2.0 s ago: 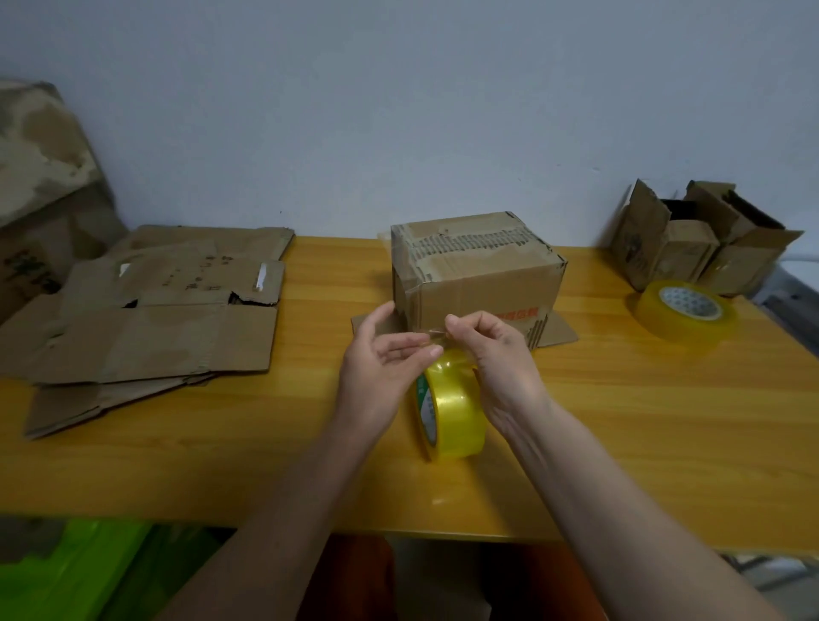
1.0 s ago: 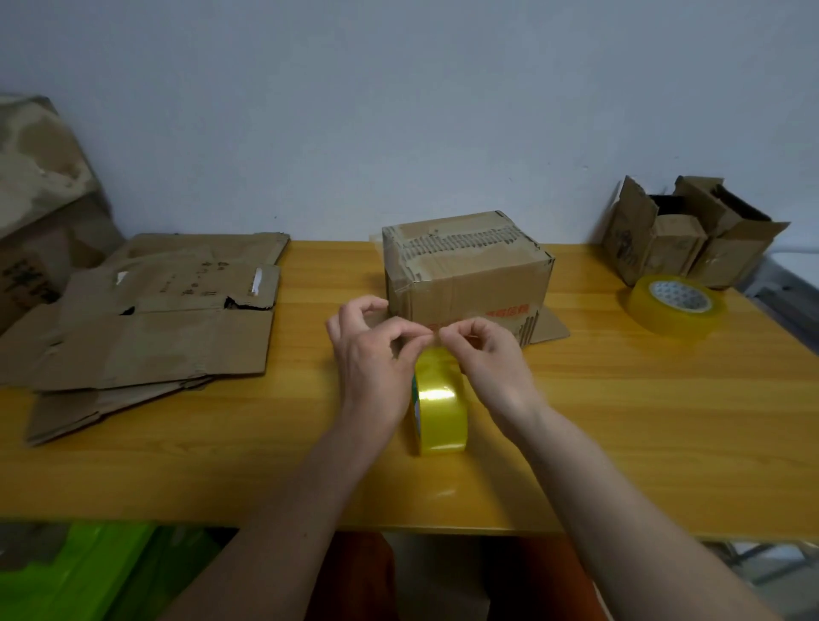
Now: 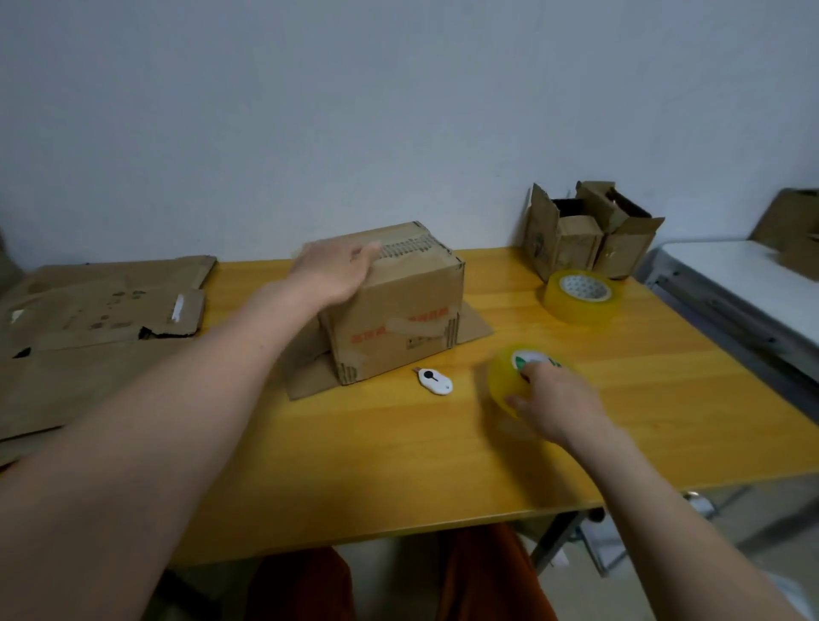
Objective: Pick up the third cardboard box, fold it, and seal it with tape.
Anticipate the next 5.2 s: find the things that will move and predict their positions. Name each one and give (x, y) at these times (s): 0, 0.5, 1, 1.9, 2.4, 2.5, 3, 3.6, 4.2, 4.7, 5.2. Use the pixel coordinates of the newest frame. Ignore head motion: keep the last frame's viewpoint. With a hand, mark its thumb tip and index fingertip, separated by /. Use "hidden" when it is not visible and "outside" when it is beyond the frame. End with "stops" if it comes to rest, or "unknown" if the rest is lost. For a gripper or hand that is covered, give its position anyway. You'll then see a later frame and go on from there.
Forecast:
brown cardboard box with red print: (388, 303) (375, 306) (312, 325) (319, 331) (315, 329) (315, 329) (314, 326) (316, 325) (319, 325) (323, 320) (331, 315)
yellowish tape roll with green core: (526, 382) (544, 385) stops
left hand: (375, 241)/(369, 263) (382, 240)/(353, 257) (306, 253)/(310, 282) (234, 317)/(286, 308) (245, 330)/(274, 312) (258, 338)/(274, 311) (286, 370)/(279, 313) (251, 370)/(270, 310) (221, 353)/(183, 309) (278, 300)/(279, 267) (263, 297)/(296, 291)
right hand: (512, 389)/(523, 377) (397, 290)/(426, 262) (378, 246)/(358, 257) (280, 340)/(307, 285) (267, 344)/(284, 289) (272, 343)/(281, 292) (266, 379)/(280, 299) (255, 367)/(292, 298) (286, 357)/(283, 293) (290, 348)/(281, 290) (382, 255)/(351, 283)

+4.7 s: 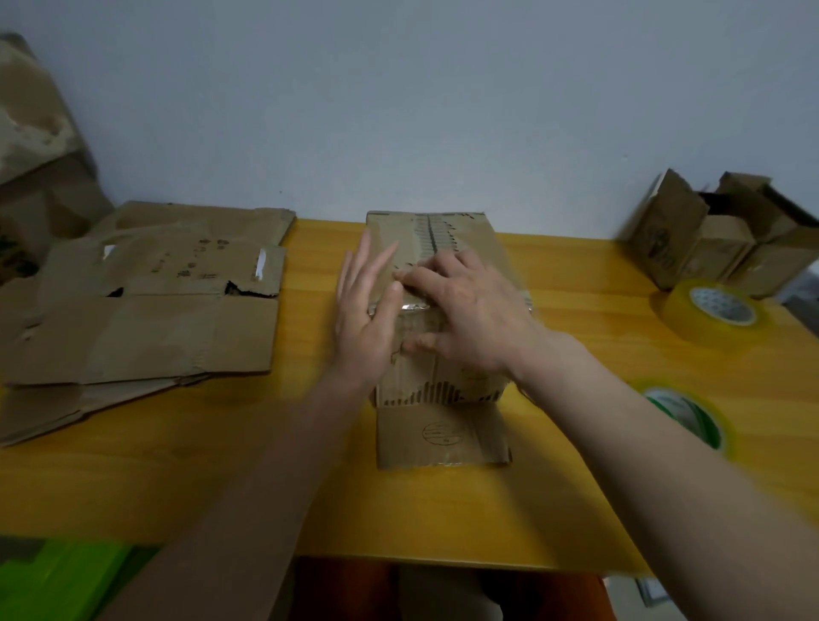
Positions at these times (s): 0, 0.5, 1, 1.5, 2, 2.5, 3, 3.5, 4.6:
brown cardboard box with red print: (439, 310) (446, 306) (447, 305) (444, 307) (446, 307) (447, 304) (429, 327) (444, 319) (445, 306)
small white box cutter: (535, 391) (535, 391) (535, 391) (535, 391) (533, 380) hidden hidden hidden (591, 429)
left hand: (395, 280)/(397, 241) (378, 275)/(407, 270) (433, 310)/(411, 265) (412, 307)/(413, 260) (423, 306)/(423, 241) (544, 300)/(501, 263) (460, 351)/(456, 312) (406, 274)/(362, 244) (469, 328)/(476, 277)
right hand: (401, 337)/(395, 268) (529, 244)/(474, 270) (477, 308)/(474, 260) (488, 309)/(478, 269) (525, 375)/(518, 366) (555, 296)/(542, 269) (504, 266)/(504, 250) (510, 278)/(527, 279) (603, 414)/(570, 396)

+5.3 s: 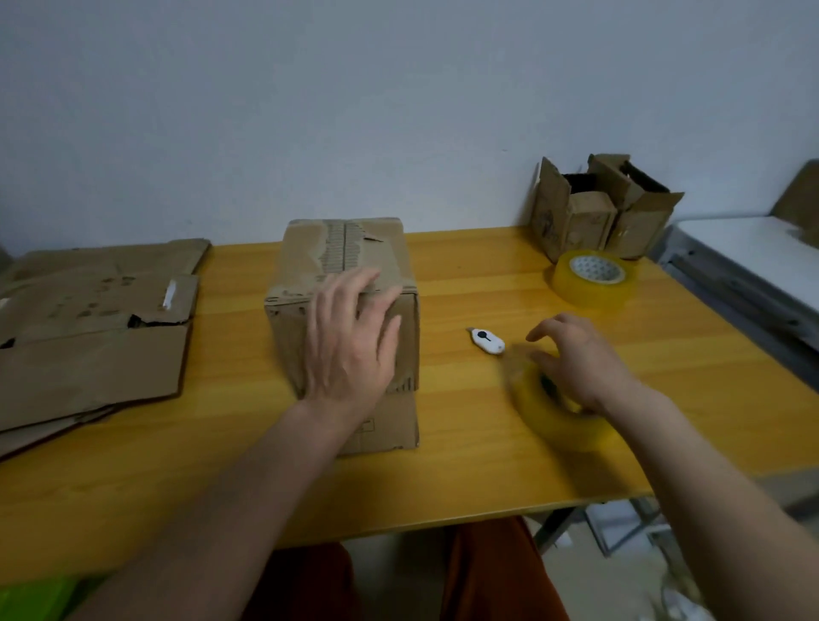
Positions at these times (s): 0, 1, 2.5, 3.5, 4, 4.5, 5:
yellowish tape roll with green core: (559, 397) (556, 390) (496, 409) (501, 380) (498, 383) (488, 382) (479, 378)
left hand: (392, 311)/(387, 288) (443, 371)/(475, 363) (450, 402)/(443, 387) (454, 336)/(457, 348) (450, 346)/(443, 332) (455, 381)/(441, 344) (426, 344)/(430, 336)
right hand: (529, 348)/(528, 333) (520, 428)/(514, 400) (505, 440)/(491, 417) (457, 355)/(460, 357) (455, 351)/(454, 356) (446, 344)/(455, 348) (445, 335)/(452, 346)

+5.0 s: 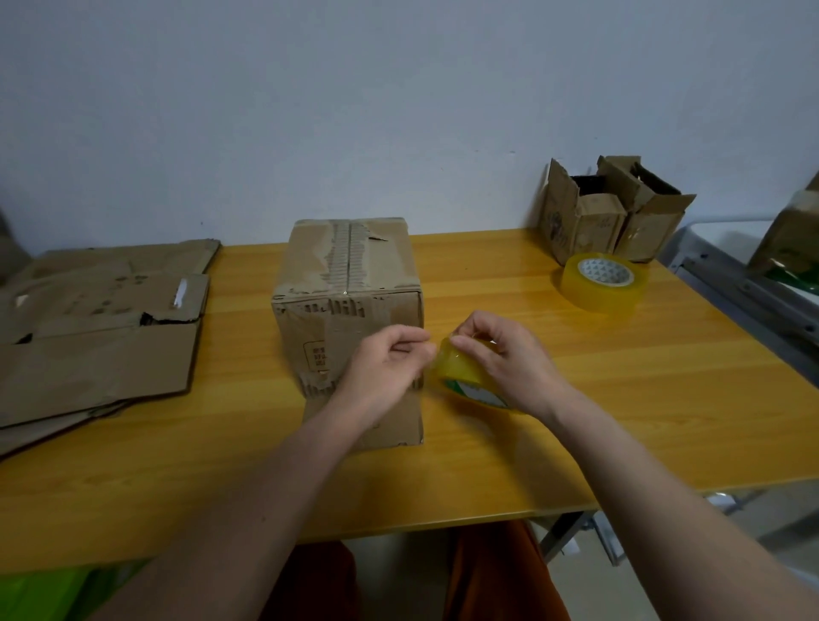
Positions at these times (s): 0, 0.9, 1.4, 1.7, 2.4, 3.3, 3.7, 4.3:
yellowish tape roll with green core: (479, 375) (473, 367) (493, 347) (480, 331) (463, 327) (488, 317) (490, 293) (467, 270)
left hand: (431, 345)/(435, 337) (444, 333)/(444, 336) (417, 320)/(422, 324) (390, 319)/(391, 325) (317, 339)/(337, 345) (261, 316)/(262, 321) (249, 277)/(257, 286) (248, 273)/(255, 285)
right hand: (450, 335)/(456, 347) (446, 397)/(444, 327) (495, 364)/(519, 333) (483, 342)/(497, 315) (486, 331)/(495, 284) (526, 331)/(512, 286) (534, 299)/(515, 245) (514, 269)/(490, 232)

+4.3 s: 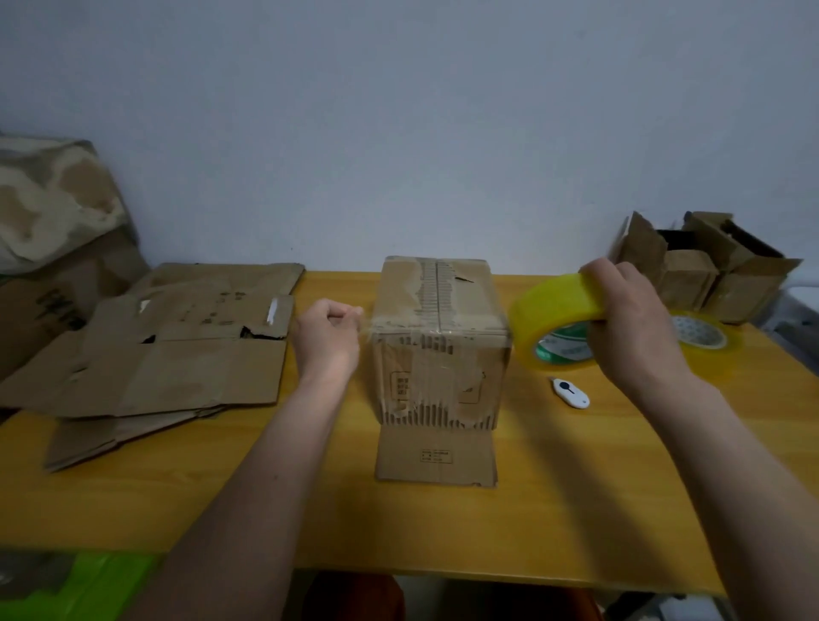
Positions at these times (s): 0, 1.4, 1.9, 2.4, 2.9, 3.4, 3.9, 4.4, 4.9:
brown cardboard box with red print: (439, 343) (419, 328) (428, 325) (449, 324) (485, 322) (494, 314) stops
yellowish tape roll with green core: (563, 321) (480, 362) (478, 427) (468, 425) (468, 425) (468, 432) stops
small white box cutter: (571, 393) (571, 393) (571, 393) (560, 391) (495, 329) (466, 339) (456, 354) (456, 357) (509, 358)
left hand: (351, 304)/(355, 315) (417, 309)/(425, 296) (448, 328)/(422, 287) (445, 349)/(434, 292) (456, 348)/(462, 292) (450, 370)/(448, 372) (446, 363)/(447, 374) (445, 362)/(449, 374) (454, 368)/(447, 373)
right hand: (609, 325)/(586, 286) (500, 351)/(487, 323) (494, 394)/(478, 392) (557, 390)/(569, 392) (487, 344)/(480, 317) (469, 349)/(456, 331) (460, 359)/(450, 344) (463, 363)/(452, 345) (517, 362)/(508, 350)

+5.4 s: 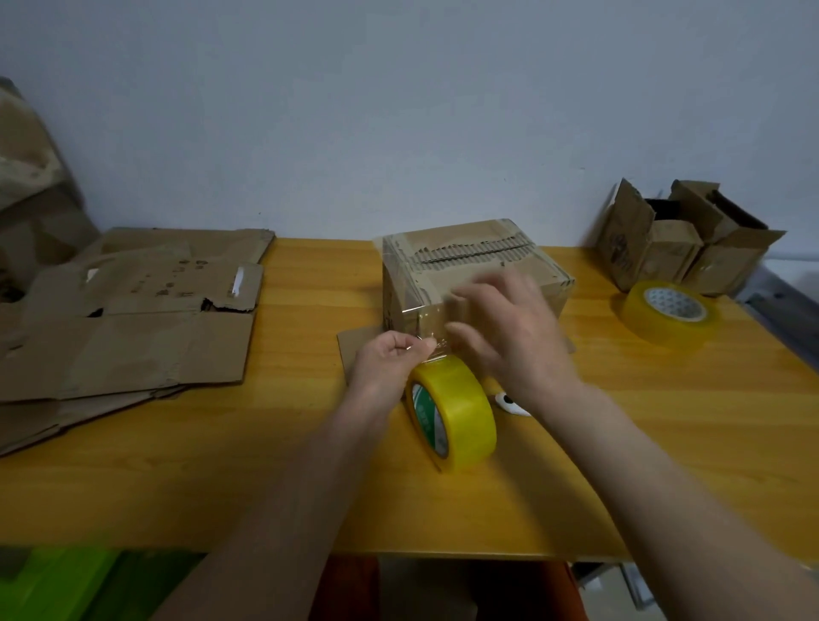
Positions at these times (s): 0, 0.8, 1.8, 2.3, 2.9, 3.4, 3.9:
brown cardboard box with red print: (472, 286) (472, 286) (472, 286) (472, 286) (472, 286) (472, 286) (482, 303)
yellowish tape roll with green core: (450, 412) (451, 416) (475, 430) (478, 429) (473, 426) (466, 418) (608, 405)
left hand: (436, 339)/(430, 349) (428, 364)/(423, 362) (471, 364)/(444, 302) (463, 365)/(448, 303) (463, 358)/(458, 357) (453, 354)/(456, 349) (450, 271)/(440, 238)
right hand: (452, 325)/(462, 297) (438, 319)/(441, 316) (479, 342)/(476, 369) (480, 343)/(475, 370) (505, 330)/(484, 339) (451, 398)/(477, 380) (570, 436)/(610, 393)

